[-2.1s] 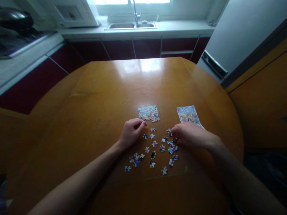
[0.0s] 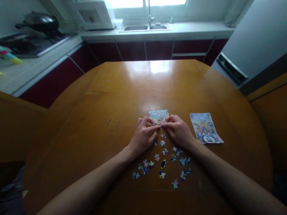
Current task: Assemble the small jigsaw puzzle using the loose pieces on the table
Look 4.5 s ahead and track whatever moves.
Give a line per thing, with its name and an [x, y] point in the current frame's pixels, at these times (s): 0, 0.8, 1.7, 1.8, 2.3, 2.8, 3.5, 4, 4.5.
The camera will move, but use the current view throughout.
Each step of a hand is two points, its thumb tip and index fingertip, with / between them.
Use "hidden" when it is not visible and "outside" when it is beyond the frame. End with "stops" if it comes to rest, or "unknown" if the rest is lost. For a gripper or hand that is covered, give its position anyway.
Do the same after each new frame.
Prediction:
left hand: [157, 130]/[162, 127] [156, 129]/[160, 127] [155, 130]/[159, 127] [154, 129]/[158, 125] [155, 129]/[160, 126] [155, 129]/[159, 125] [148, 122]/[150, 119] stops
right hand: [167, 126]/[162, 128] [170, 124]/[164, 125] [169, 125]/[162, 128] [169, 125]/[162, 128] [168, 125]/[162, 127] [168, 125]/[161, 126] [177, 117]/[172, 117] [181, 124]/[177, 127] [177, 130]/[176, 134]

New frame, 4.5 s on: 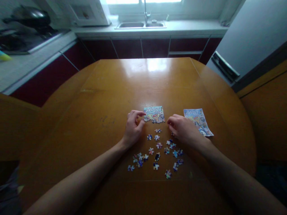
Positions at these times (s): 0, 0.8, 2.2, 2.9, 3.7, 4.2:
pink puzzle piece: [151, 151] [150, 152] [156, 126] [149, 121] stops
left hand: [143, 119]/[146, 116] [143, 120]/[147, 119] [154, 128]/[155, 125] [150, 123]/[150, 120] [150, 124]/[152, 122] [148, 122]/[151, 120]
right hand: [170, 125]/[169, 129] [154, 151]/[153, 155] [158, 127]/[157, 127] [165, 116]/[163, 118] stops

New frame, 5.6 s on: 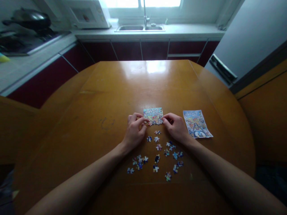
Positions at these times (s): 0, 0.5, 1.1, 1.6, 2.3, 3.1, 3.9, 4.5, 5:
blue-green multicolored puzzle piece: [139, 158] [139, 158] [139, 158] [139, 158] [139, 158] [138, 160] [147, 149] [153, 130] [155, 125]
pale blue patterned puzzle piece: [135, 161] [135, 161] [135, 161] [135, 161] [135, 161] [135, 161] [145, 154] [133, 153] [133, 153]
left hand: [144, 124]/[149, 122] [145, 124]/[150, 124] [142, 123]/[147, 121] [143, 123]/[148, 122] [150, 124]/[153, 124] [145, 118]/[146, 120] [142, 118]/[144, 119] [144, 119]/[146, 121] [154, 129]/[153, 123]
right hand: [164, 119]/[162, 121] [164, 119]/[162, 121] [164, 118]/[163, 121] [166, 119]/[162, 119] [166, 120]/[163, 120] [142, 168]/[137, 164] [148, 148]/[145, 147] [156, 131]/[154, 130] [158, 126]/[156, 125]

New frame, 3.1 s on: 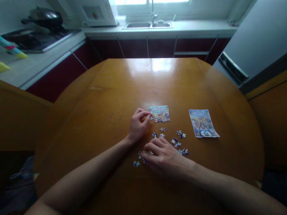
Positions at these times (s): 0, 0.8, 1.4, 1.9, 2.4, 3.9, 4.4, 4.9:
blue-green multicolored puzzle piece: [144, 153] [152, 145] [159, 126] [160, 121] [154, 121] [153, 120] [151, 121] hidden
pale blue patterned puzzle piece: [140, 155] [150, 149] [139, 147] stops
left hand: [151, 115]/[152, 116] [148, 114]/[150, 115] [150, 115]/[152, 117] [159, 125]/[159, 120] [155, 122]/[155, 119] [151, 121]/[154, 119] [146, 122]/[152, 122] [148, 122]/[154, 119]
right hand: [147, 161]/[142, 157] [153, 144]/[150, 142] [161, 127]/[160, 127] [163, 122]/[161, 122] [173, 113]/[167, 114] [173, 113]/[167, 116] [174, 112]/[168, 116] [174, 115]/[169, 112]

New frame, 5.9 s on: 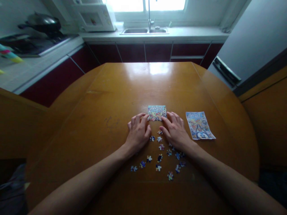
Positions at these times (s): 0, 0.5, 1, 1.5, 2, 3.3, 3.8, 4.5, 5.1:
right hand: [162, 127]/[162, 118] [171, 119]/[168, 113] [172, 120]/[167, 116] [173, 120]/[167, 115] [175, 119]/[168, 114] [177, 120]/[173, 115] stops

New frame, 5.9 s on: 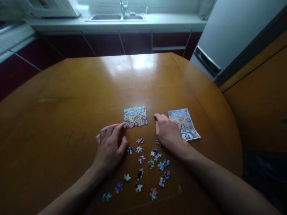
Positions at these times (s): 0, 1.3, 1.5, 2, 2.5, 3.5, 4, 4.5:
whitish puzzle piece: [139, 150] [139, 150] [139, 150] [139, 150] [140, 150] [146, 150] stops
left hand: [124, 136]/[125, 125] [126, 135]/[129, 135] stops
right hand: [161, 123]/[155, 119] [158, 121]/[153, 119] [158, 121]/[153, 119] [140, 147]/[140, 148] [142, 149]/[142, 151] [149, 150]/[146, 151] [151, 148]/[148, 152] [150, 149]/[148, 151]

